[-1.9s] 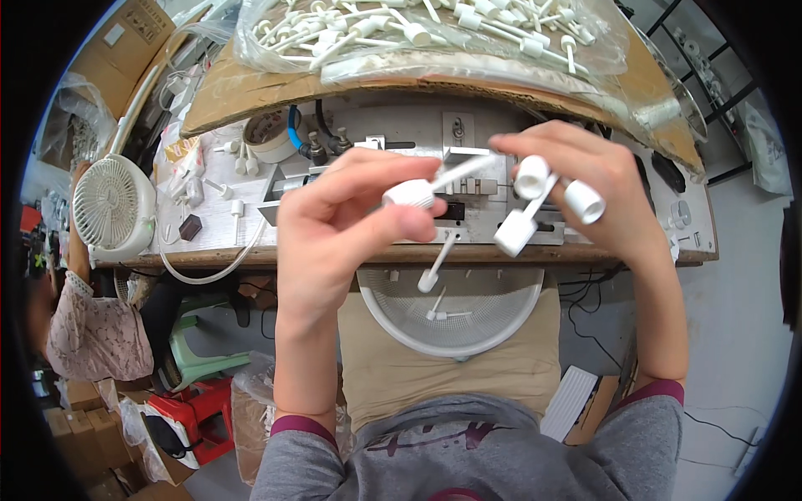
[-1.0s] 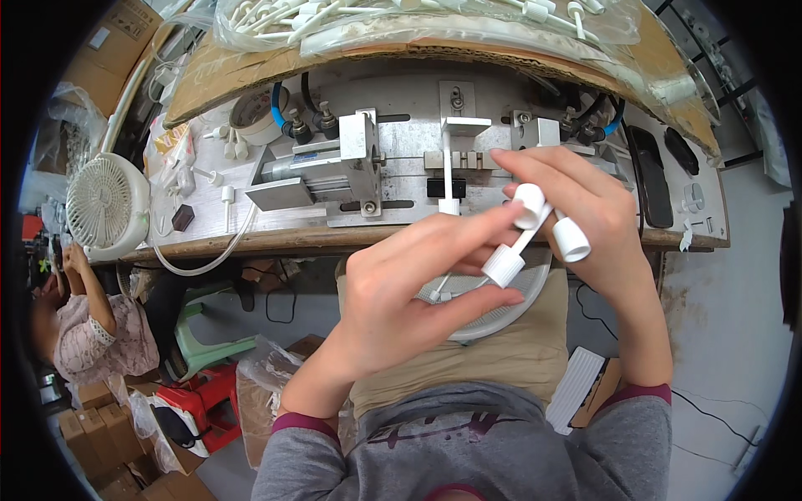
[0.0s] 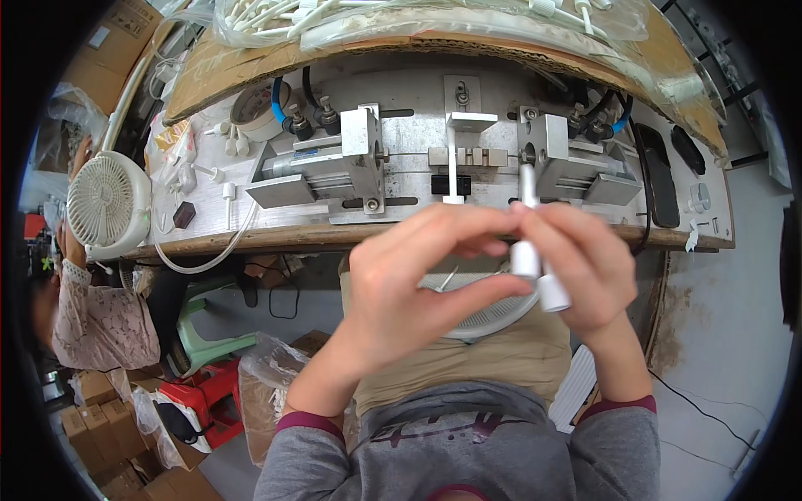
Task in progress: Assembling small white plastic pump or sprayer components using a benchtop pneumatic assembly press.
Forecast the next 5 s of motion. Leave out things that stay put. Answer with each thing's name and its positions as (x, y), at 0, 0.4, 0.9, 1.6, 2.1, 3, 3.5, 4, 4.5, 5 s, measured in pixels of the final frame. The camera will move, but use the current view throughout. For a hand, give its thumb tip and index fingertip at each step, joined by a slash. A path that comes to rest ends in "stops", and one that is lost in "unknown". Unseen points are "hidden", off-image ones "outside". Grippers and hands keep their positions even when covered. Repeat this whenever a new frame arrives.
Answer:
white plastic nozzle with cap: (526, 240) (452, 155) (451, 186) hidden hidden hidden hidden hidden hidden hidden
white plastic nozzle with cap: (551, 288) (584, 241) (528, 193) (452, 149) hidden hidden hidden hidden hidden hidden
white plastic nozzle with cap: hidden hidden hidden outside (443, 161) (461, 195) (448, 186) (454, 151) hidden hidden
white plastic nozzle with cap: hidden hidden hidden hidden hidden outside (600, 102) (557, 155) (451, 162) (450, 168)
left hand: (511, 282)/(511, 219) (451, 230)/(462, 201) (451, 209)/(459, 171) (437, 17)/outside (449, 232)/(449, 205) (462, 250)/(464, 197) (458, 243)/(457, 203) (455, 229)/(460, 196) outside (424, 115)/(438, 63)
right hand: (531, 254)/(528, 203) (540, 215)/(551, 157) (516, 244)/(533, 210) (472, 224)/(471, 210) outside outside (578, 91)/(551, 76) (560, 204)/(567, 153) (474, 235)/(465, 212) (466, 185)/(463, 143)

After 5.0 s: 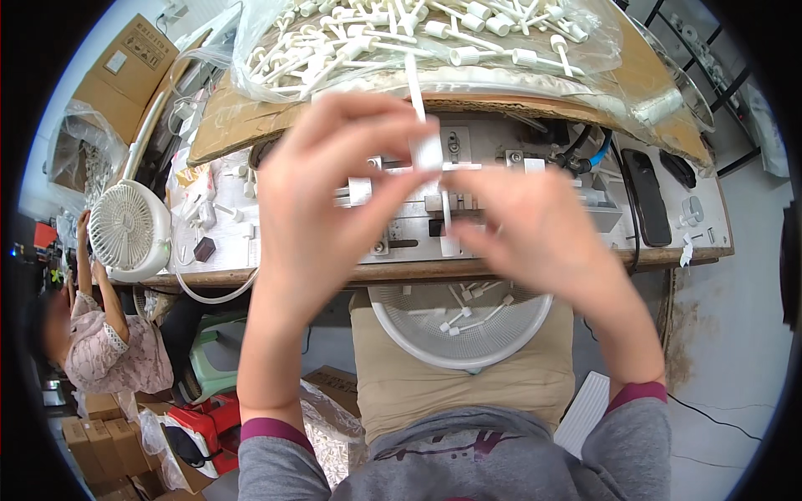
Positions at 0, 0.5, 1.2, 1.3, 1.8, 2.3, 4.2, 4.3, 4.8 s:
white plastic nozzle with cap: (421, 123) (448, 192) (448, 221) (448, 220) (447, 194) (429, 299) hidden hidden hidden
white plastic nozzle with cap: hidden (454, 20) (538, 253) (571, 221) (518, 210) (450, 201) hidden hidden hidden
white plastic nozzle with cap: hidden hidden hidden hidden hidden (347, 50) (453, 266) (453, 272) (465, 268)
left hand: (420, 171)/(429, 126) (450, 260)/(455, 236) (446, 270)/(448, 241) (446, 268)/(447, 241) (454, 265)/(457, 236) (332, 63)/(331, 43) (465, 314)/(470, 281) (467, 315)/(471, 283) (467, 318)/(471, 290)
right hand: (461, 227)/(456, 190) (480, 33)/(473, 17) (516, 217)/(506, 177) (536, 206)/(530, 153) (507, 256)/(525, 224) (470, 260)/(468, 247) (556, 456)/(481, 462) (581, 459)/(511, 479) unknown

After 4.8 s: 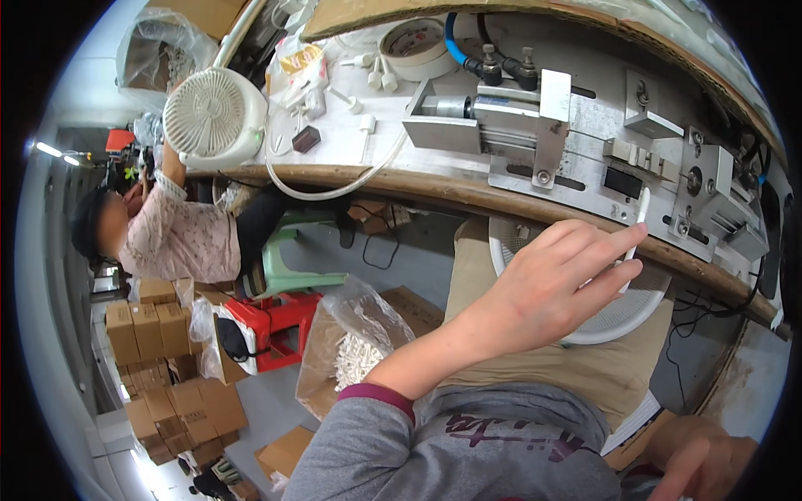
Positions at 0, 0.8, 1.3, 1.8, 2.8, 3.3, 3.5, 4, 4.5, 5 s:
white plastic nozzle with cap: (635, 238) (611, 195) (630, 145) (629, 145) (628, 162) (634, 177) hidden hidden hidden hidden
white plastic nozzle with cap: hidden hidden hidden outside (747, 257) (674, 255) (649, 210) (624, 145) hidden hidden
white plastic nozzle with cap: hidden hidden hidden hidden (754, 308) (675, 331) (683, 332) (730, 266) (628, 172) (625, 144)
left hand: (605, 293)/(626, 263) (593, 249)/(614, 214) (611, 221)/(617, 197) (610, 225)/(615, 197) (599, 232)/(620, 203) (655, 295)/(674, 241) (637, 262)/(652, 217) (609, 226)/(622, 193) (613, 234)/(635, 194) (614, 227)/(621, 198)

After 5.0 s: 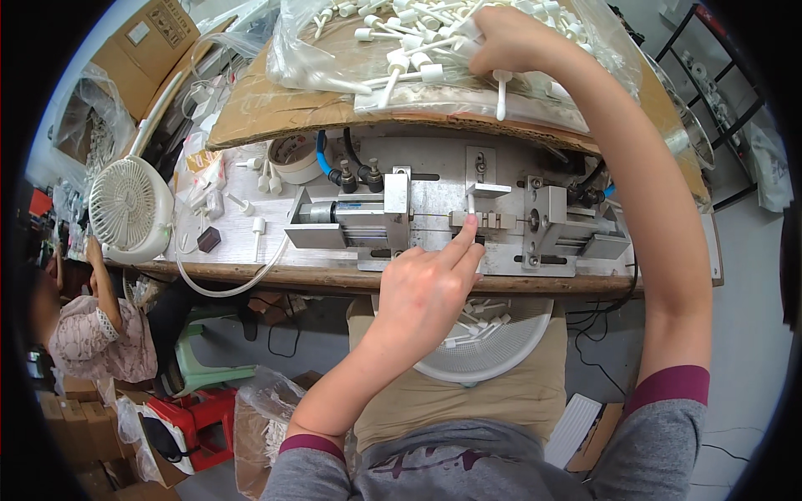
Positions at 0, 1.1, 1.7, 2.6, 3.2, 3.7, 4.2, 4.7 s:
white plastic nozzle with cap: hidden (472, 273) (468, 212) hidden hidden hidden hidden hidden
white plastic nozzle with cap: hidden (582, 228) (589, 257) (473, 251) (470, 238) hidden hidden hidden
white plastic nozzle with cap: hidden (608, 246) (613, 279) (539, 298) (533, 288) (470, 216) (469, 241) hidden
white plastic nozzle with cap: hidden (601, 218) hidden hidden hidden (552, 244) (519, 302) (462, 224)
white plastic nozzle with cap: hidden (627, 225) (631, 264) (558, 315) (549, 299) (568, 282) (554, 268) (571, 254)
left hand: (472, 277)/(473, 253) (471, 322)/(472, 275) (462, 276)/(471, 253) (464, 292)/(475, 267) (510, 334)/(518, 287) (458, 281)/(468, 253) (509, 344)/(520, 297) (470, 277)/(476, 250)
right hand: (480, 73)/(493, 50) (560, 242)/(562, 218) (561, 256)/(574, 242) (520, 290)/(530, 266) (526, 305)/(532, 267) (543, 276)/(551, 255) (522, 304)/(525, 269) (531, 285)/(557, 248)

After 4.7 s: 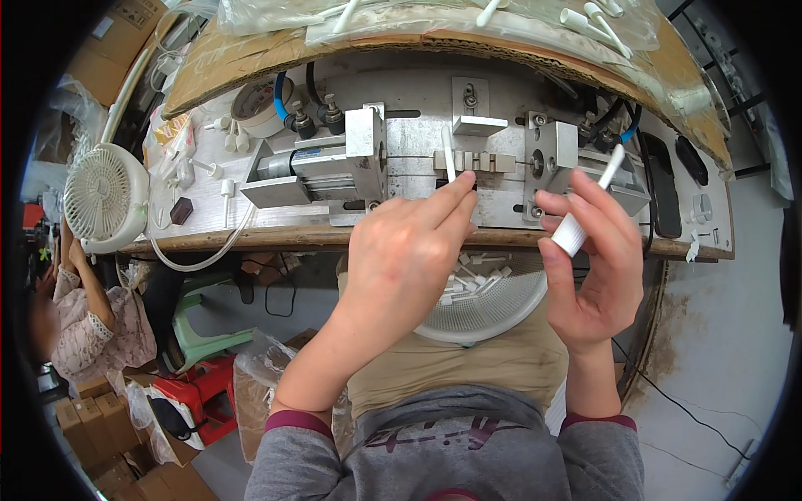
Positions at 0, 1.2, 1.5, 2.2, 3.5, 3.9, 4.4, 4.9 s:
white plastic nozzle with cap: (585, 209) (457, 158) (457, 158) hidden hidden hidden hidden hidden
white plastic nozzle with cap: hidden hidden outside (499, 178) (454, 186) hidden hidden hidden
white plastic nozzle with cap: hidden hidden hidden (453, 191) (410, 186) (453, 150) (454, 153) (458, 183)
white plastic nozzle with cap: (489, 13) (489, 13) (489, 13) (489, 13) (489, 13) (492, 8) (552, 29) (501, 189)
left hand: (461, 232)/(468, 200) (352, 2)/outside (350, 10)/outside (401, 167)/(442, 129) (409, 243)/(415, 194) (447, 226)/(456, 195) (449, 230)/(460, 199) (397, 49)/(442, 21)
right hand: (534, 245)/(568, 201) (480, 236)/(474, 213) (477, 233)/(476, 217) (522, 225)/(506, 177) (456, 198)/(460, 137) (513, 10)/(503, 0) (555, 56)/(552, 11) (502, 237)/(510, 207)

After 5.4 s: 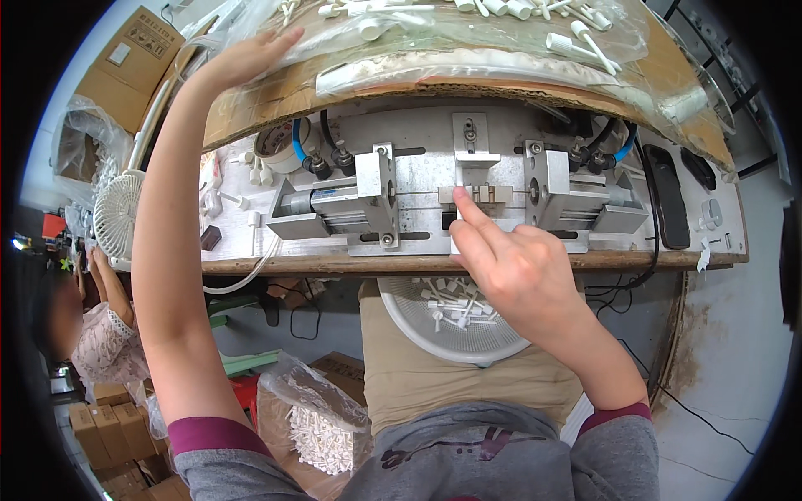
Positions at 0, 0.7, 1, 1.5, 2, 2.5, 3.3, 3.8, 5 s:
white plastic nozzle with cap: (459, 188) (463, 213) (459, 252) hidden hidden hidden hidden hidden hidden
white plastic nozzle with cap: hidden hidden hidden (491, 278) (466, 213) (462, 207) hidden hidden hidden
white plastic nozzle with cap: hidden hidden hidden hidden (413, 313) (425, 311) (473, 257) (458, 187) (460, 209)
bunch of white plastic nozzles: hidden (304, 10) (374, 60) (441, 277) (395, 296) (403, 297) (409, 288) (393, 292) (404, 294)
left hand: (301, 39)/(274, 26) (325, 12)/outside (448, 35)/(434, 22) (479, 315)/(469, 277) (391, 234)/(444, 231) (381, 246)/(426, 235) (389, 248)/(426, 247) (336, 242)/(411, 268) (332, 252)/(420, 247)
right hand: (479, 253)/(477, 240) (469, 260)/(475, 239) (463, 283)/(470, 244) (508, 287)/(499, 242) (474, 269)/(471, 247) (462, 253)/(467, 229) (485, 295)/(486, 267) (471, 253)/(472, 235) (451, 290)/(453, 252)

